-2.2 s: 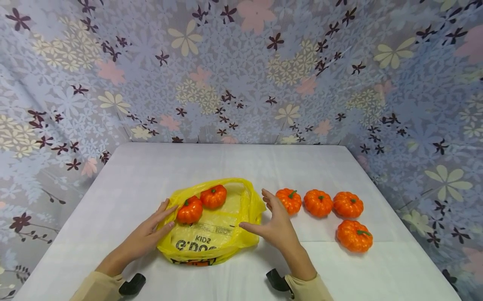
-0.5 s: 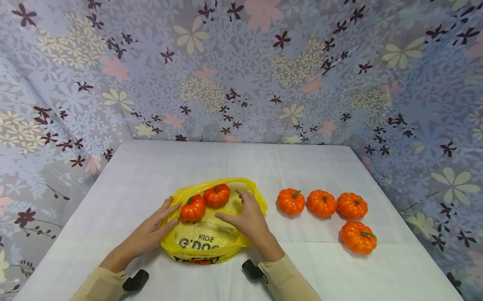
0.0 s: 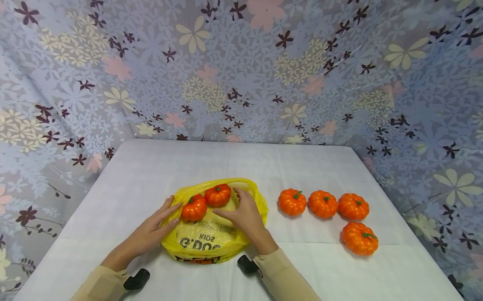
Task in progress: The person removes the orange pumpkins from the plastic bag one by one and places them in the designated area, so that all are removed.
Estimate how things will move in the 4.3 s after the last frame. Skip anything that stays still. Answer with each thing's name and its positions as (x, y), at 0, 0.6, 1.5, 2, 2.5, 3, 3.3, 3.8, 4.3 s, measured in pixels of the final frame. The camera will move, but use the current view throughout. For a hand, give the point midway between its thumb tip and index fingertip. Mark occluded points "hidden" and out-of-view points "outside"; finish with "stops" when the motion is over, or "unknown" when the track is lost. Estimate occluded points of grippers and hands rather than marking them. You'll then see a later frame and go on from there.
small orange pumpkin: (218, 196) (218, 195) (221, 198) (226, 197) (238, 195) (257, 200) (270, 206) (285, 213) (305, 220)
right hand: (230, 198) (227, 194) (231, 199) (236, 198) (249, 197) (268, 203) (281, 208) (297, 215) (315, 223)

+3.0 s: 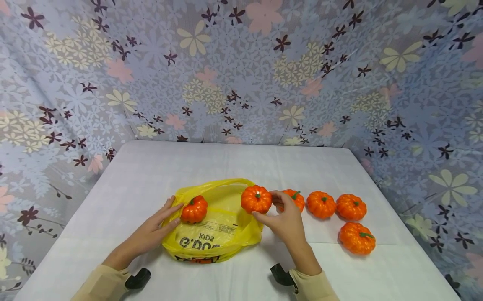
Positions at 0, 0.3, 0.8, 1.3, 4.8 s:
small orange pumpkin: (256, 200) (269, 206) (283, 212) (303, 219) hidden
right hand: (266, 202) (279, 208) (295, 214) (313, 222) unknown

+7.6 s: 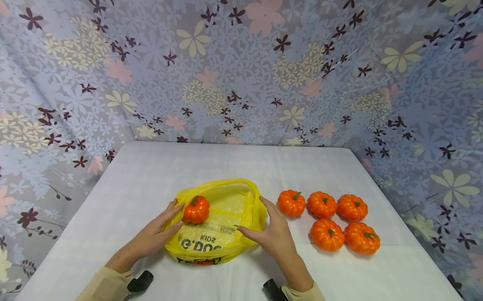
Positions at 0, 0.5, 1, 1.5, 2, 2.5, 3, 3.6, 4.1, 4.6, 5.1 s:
small orange pumpkin: (196, 210) (196, 210) (196, 210) (196, 210) (196, 210) (196, 210) (196, 210) (196, 210) (200, 211) (209, 208) (221, 205)
right hand: (255, 211) (244, 212) (234, 211) (226, 209) (218, 210) (213, 211) (206, 210) (205, 210) (209, 212) (219, 210) (231, 206)

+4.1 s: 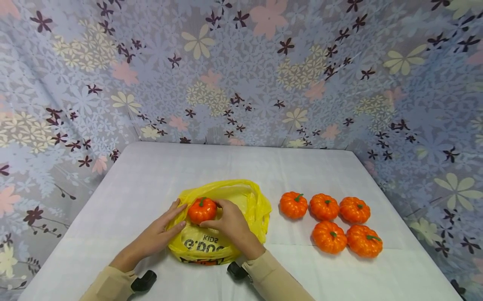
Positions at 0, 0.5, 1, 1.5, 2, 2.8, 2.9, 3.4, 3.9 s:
small orange pumpkin: (202, 212) (211, 209) (223, 205) (238, 207) (262, 212) (291, 222) (292, 223) (293, 230) hidden
right hand: (211, 212) (222, 210) (234, 207) (249, 209) (273, 216) (300, 225) (301, 227) (302, 233) unknown

